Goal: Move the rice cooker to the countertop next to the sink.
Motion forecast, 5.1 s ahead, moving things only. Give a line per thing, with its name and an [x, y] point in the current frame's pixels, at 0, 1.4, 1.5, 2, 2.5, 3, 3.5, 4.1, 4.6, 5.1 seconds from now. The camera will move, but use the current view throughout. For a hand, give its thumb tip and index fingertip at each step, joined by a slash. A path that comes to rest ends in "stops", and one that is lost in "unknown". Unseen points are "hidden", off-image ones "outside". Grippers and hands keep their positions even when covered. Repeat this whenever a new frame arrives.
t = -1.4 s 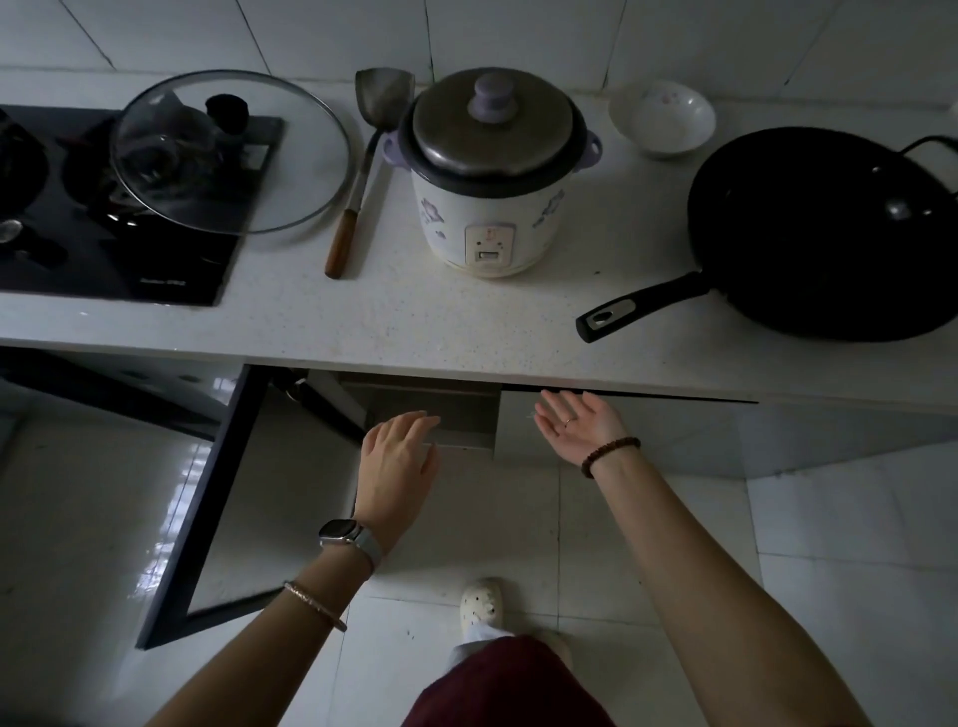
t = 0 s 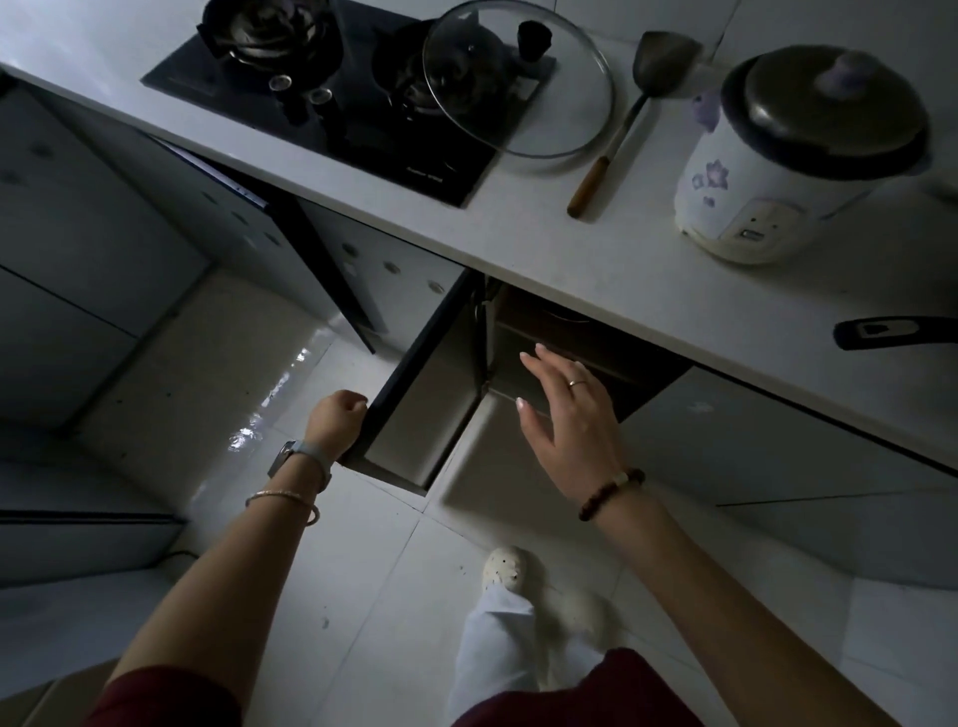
white rice cooker with steel lid: [793, 157] [793, 157] [793, 157] [793, 157] [793, 157] [793, 157] [793, 157] [799, 156] [805, 146] [707, 118]
grey cabinet door with black frame: [424, 387] [555, 375] stops
left hand: [358, 403]/[367, 410] [630, 378]/[643, 376] [638, 368]/[650, 366] [656, 359]/[665, 346] [657, 334]/[648, 326] [703, 159]/[702, 153] [699, 94]/[689, 99] [702, 100]/[696, 118] [695, 100]/[697, 118] [575, 90]/[584, 121]
right hand: [524, 398]/[527, 358] [817, 435]/[825, 398] [829, 430]/[836, 394] [825, 406]/[841, 368] [879, 375]/[903, 332] [954, 216]/outside outside [932, 163]/[912, 175] [935, 152]/[914, 171] [844, 66]/[824, 105]

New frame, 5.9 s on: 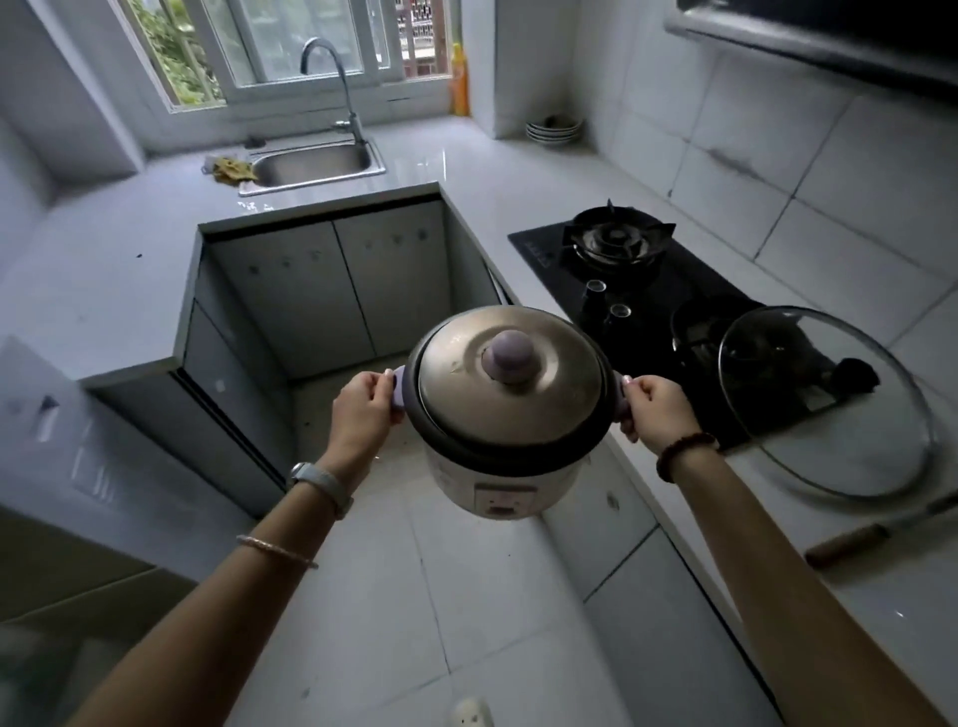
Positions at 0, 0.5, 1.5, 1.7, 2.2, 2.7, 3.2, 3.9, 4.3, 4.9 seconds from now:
white rice cooker with steel lid: [509, 411] [388, 327] [349, 184] [347, 162] [388, 135] [466, 111] [515, 115] [523, 132] [545, 135] [563, 148]
left hand: [388, 370]/[396, 395] [274, 309]/[285, 331] [273, 167]/[283, 186] [277, 142]/[284, 160] [336, 116]/[335, 126] [424, 96]/[424, 104] [482, 99]/[480, 105] [490, 113]/[492, 123] [518, 113]/[520, 120] [539, 122]/[542, 130]
right hand: [628, 378]/[621, 407] [482, 283]/[479, 304] [413, 153]/[408, 166] [409, 139]/[403, 150] [447, 120]/[438, 129] [520, 105]/[510, 112] [563, 115]/[553, 120] [564, 131]/[559, 137] [585, 138]/[577, 146] [602, 154]/[590, 159]

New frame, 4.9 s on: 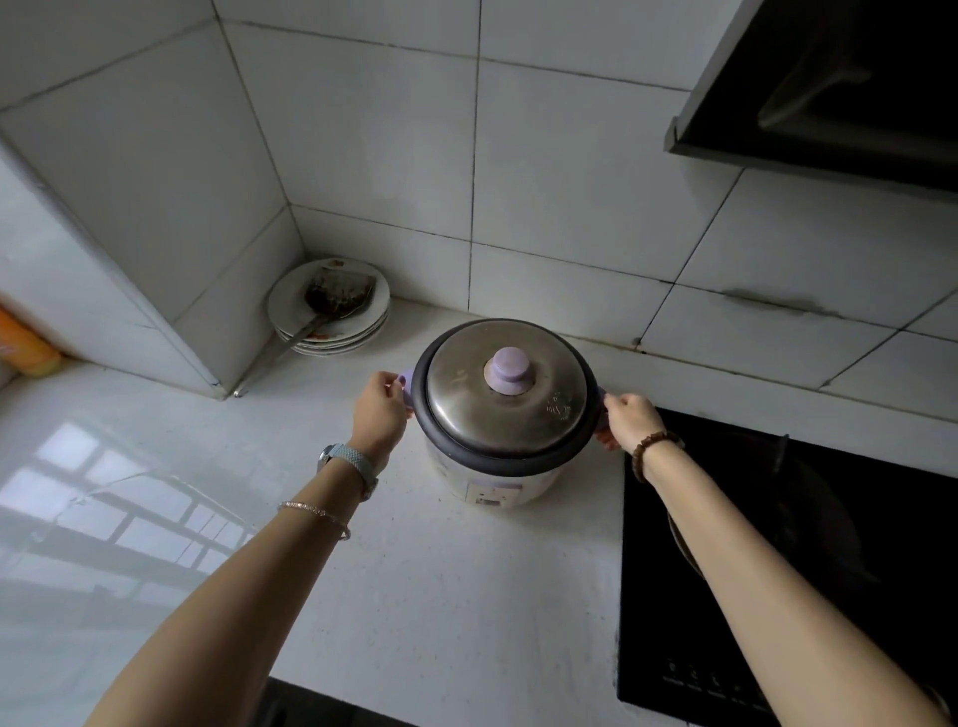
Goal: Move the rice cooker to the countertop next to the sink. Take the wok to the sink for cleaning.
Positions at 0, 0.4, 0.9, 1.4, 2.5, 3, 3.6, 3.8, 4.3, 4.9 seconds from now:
left hand: [395, 379]/[405, 384] [401, 385]/[393, 379] [451, 476]/[449, 425] [728, 639]/[739, 566] outside unknown
right hand: [608, 395]/[599, 416] [604, 395]/[612, 399] [707, 532]/[724, 477] outside unknown

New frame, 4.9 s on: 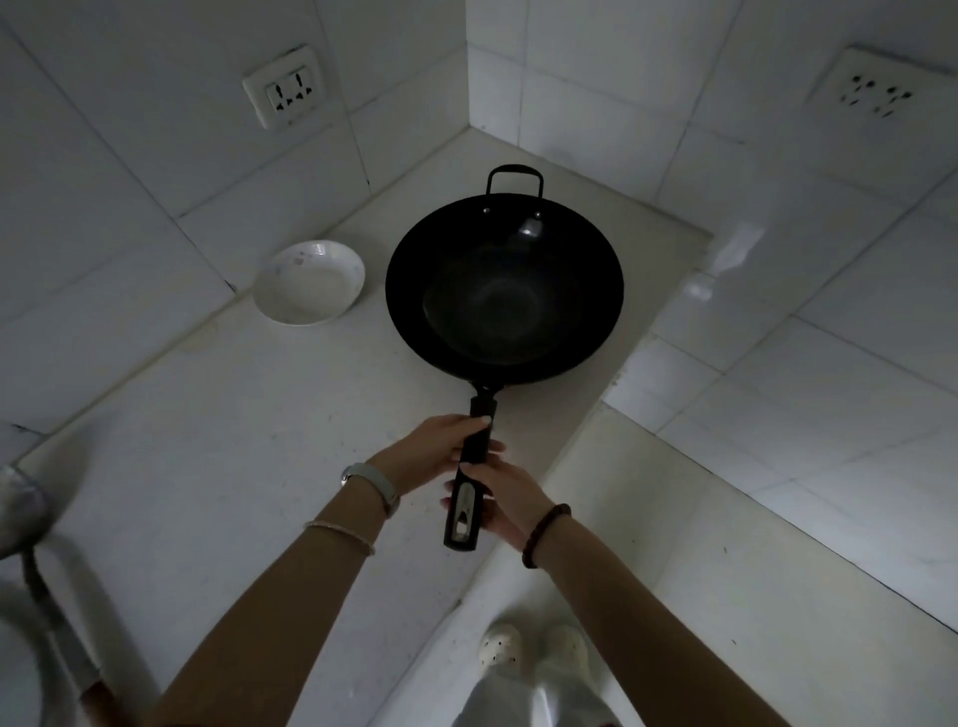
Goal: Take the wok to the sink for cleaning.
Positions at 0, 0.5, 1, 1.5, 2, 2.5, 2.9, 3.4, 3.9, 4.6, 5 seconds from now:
black wok: [504, 289] [504, 290] [503, 294] [412, 325] outside hidden hidden hidden hidden hidden hidden
left hand: [488, 421]/[496, 433] [530, 427]/[527, 450] [559, 432]/[562, 451] [569, 484]/[585, 508] outside unknown
right hand: [460, 469]/[454, 463] [476, 465]/[478, 463] [520, 481]/[517, 467] [553, 565]/[534, 549] outside unknown

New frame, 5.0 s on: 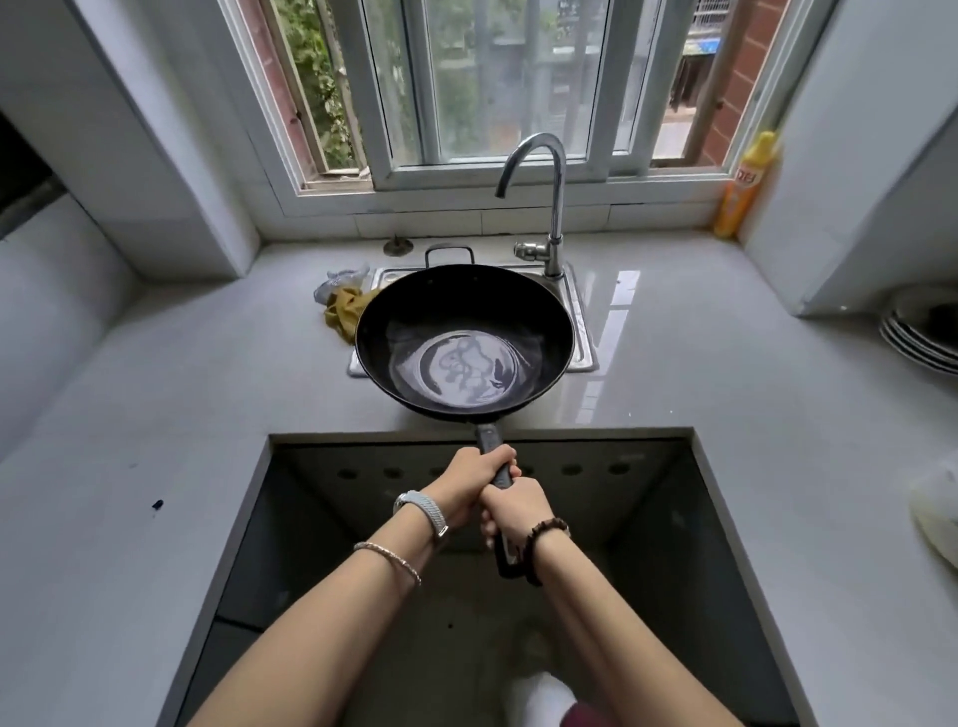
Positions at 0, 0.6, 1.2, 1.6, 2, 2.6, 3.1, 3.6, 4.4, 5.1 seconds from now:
black wok: [464, 342] [465, 307] stops
chrome faucet lever: [530, 250] [530, 250] [530, 250] [530, 250] [530, 250] [530, 247] [528, 248] [518, 247] [519, 234] [516, 238]
left hand: [514, 456]/[515, 467] [512, 375]/[511, 381] [502, 366]/[500, 378] [496, 365]/[496, 375] [461, 359]/[465, 360] [427, 291]/[423, 274] [410, 277]/[400, 254] [394, 287]/[385, 269] [444, 319]/[440, 334] [431, 283]/[429, 279]
right hand: [486, 498]/[484, 504] [492, 405]/[493, 403] [475, 391]/[477, 384] [470, 382]/[476, 387] [499, 338]/[506, 342] [517, 261]/[521, 241] [513, 263]/[512, 245] [520, 259]/[508, 244] [543, 271]/[542, 258] [504, 252]/[510, 241]

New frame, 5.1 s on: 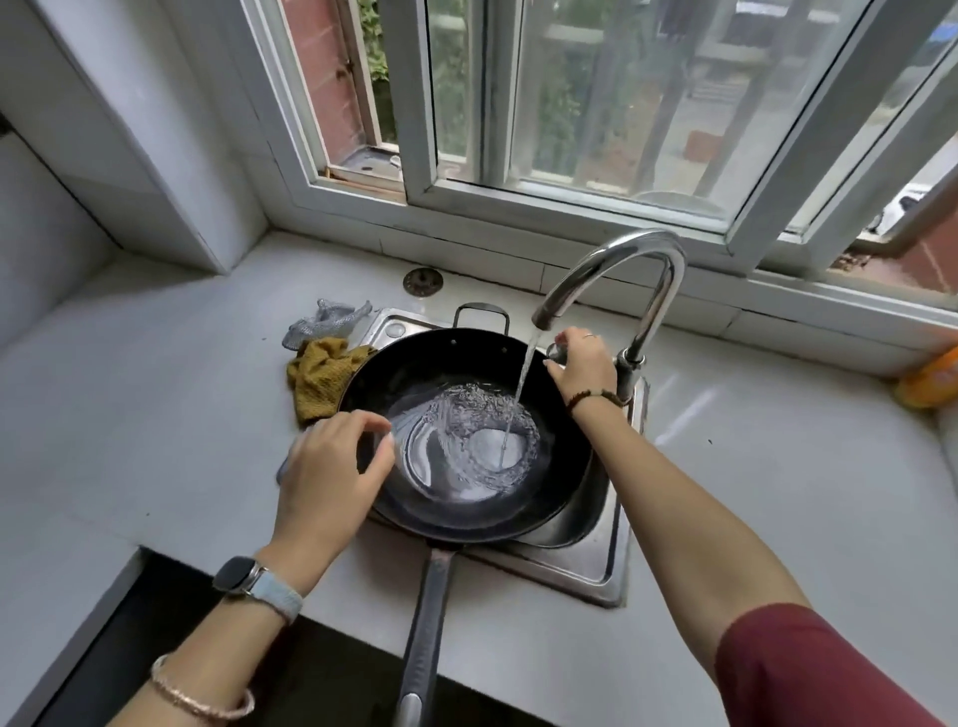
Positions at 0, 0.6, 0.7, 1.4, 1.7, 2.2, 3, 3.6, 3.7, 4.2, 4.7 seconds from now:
black wok: [465, 435] [465, 435] [465, 435] [465, 435] [465, 435] [465, 435] [457, 434] [457, 453] [459, 453] [454, 468] [454, 473]
chrome faucet lever: [569, 352] [575, 339] [575, 339] [573, 341] [573, 349] [563, 378] stops
left hand: [386, 441]/[385, 432] [392, 432]/[391, 421] [391, 432]/[390, 422] [384, 437]/[385, 427] [396, 437]/[395, 429] [389, 531]/[390, 526] [447, 621]/[428, 653] [431, 693]/[378, 707] [426, 708]/[375, 722] [419, 708]/outside [432, 700]/outside
right hand: [548, 360]/[562, 345] [556, 339]/[568, 335] [556, 337]/[569, 333] [554, 343]/[567, 338] [553, 364]/[578, 338] [534, 502]/[555, 493] [398, 653]/[386, 670] [365, 723]/outside outside outside outside

